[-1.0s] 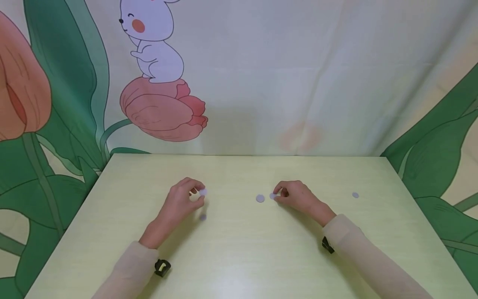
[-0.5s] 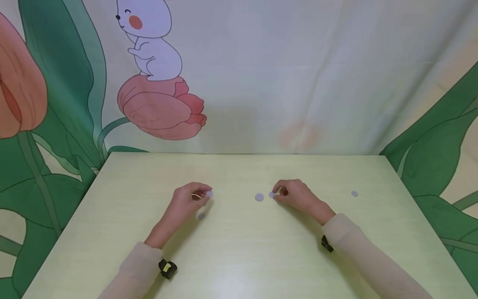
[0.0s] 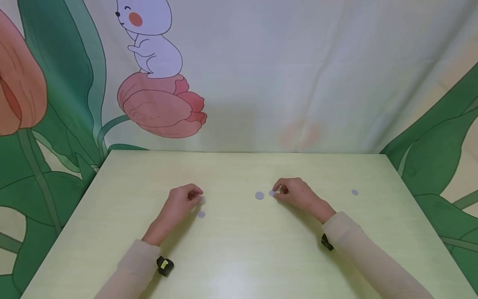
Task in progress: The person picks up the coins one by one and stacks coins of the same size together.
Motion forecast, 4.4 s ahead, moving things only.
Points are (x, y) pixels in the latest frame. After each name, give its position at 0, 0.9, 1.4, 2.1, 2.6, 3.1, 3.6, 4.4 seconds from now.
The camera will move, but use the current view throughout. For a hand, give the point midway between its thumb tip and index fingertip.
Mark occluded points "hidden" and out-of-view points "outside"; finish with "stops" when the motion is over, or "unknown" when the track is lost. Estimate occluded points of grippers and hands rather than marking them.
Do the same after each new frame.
medium silver coin: (202, 199) (196, 204) (197, 204) (216, 195) (223, 196) (232, 195) (244, 196) (252, 196)
left hand: (201, 192) (195, 200) (197, 198) (213, 193) (220, 193) (228, 191) (239, 193) (246, 192)

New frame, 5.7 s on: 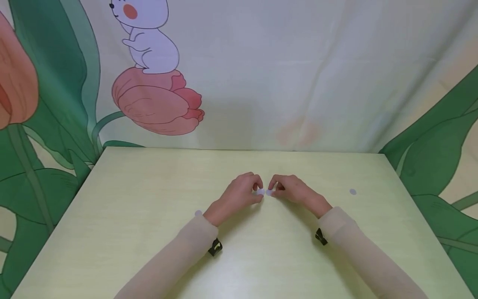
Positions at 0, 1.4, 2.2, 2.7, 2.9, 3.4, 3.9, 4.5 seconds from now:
medium silver coin: (261, 192) (269, 192) stops
right hand: (263, 187) (264, 187) (265, 189) (278, 184) (297, 174) (340, 173) (337, 183) (336, 185)

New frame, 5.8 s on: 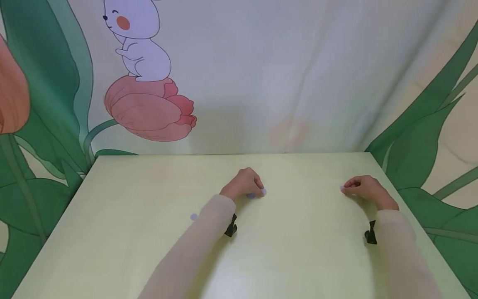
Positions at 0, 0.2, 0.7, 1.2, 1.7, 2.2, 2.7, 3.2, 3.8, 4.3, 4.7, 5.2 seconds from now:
small silver coin: (342, 188) (342, 187) (342, 188) (340, 187) (339, 188) (333, 186) (326, 185) (320, 186) (311, 184) (304, 184) (299, 185) (295, 186)
right hand: (327, 185) (325, 185) (326, 185) (325, 185) (324, 185) (319, 184) (313, 183) (307, 183) (300, 181) (294, 181) (289, 182) (285, 183)

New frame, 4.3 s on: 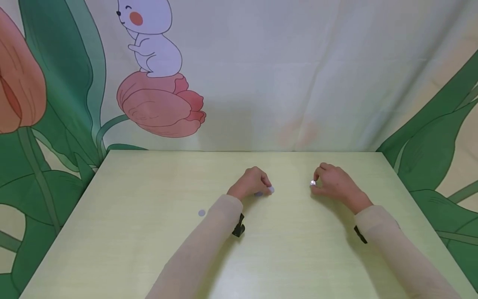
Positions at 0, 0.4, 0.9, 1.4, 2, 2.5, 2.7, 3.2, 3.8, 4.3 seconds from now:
small silver coin: (313, 183) (308, 183) (303, 185) (290, 186) (285, 189) stops
left hand: (262, 186) (262, 186) (263, 186) (263, 186) (262, 186) (262, 186) (262, 186) (262, 185) (227, 181) (198, 197)
right hand: (302, 180) (297, 180) (293, 181) (282, 184) (276, 186) stops

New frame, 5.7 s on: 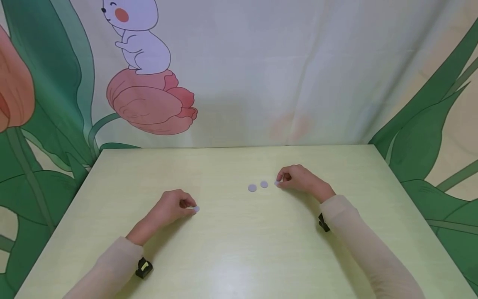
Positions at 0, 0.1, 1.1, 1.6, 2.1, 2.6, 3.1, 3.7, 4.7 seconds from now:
small silver coin: (196, 208) (196, 209) (214, 206) (226, 202) (238, 198) (249, 192) (260, 188) (271, 183) (275, 177)
left hand: (196, 203) (196, 203) (211, 201) (222, 197) (233, 194) (242, 190) (252, 186) (261, 181) (265, 175)

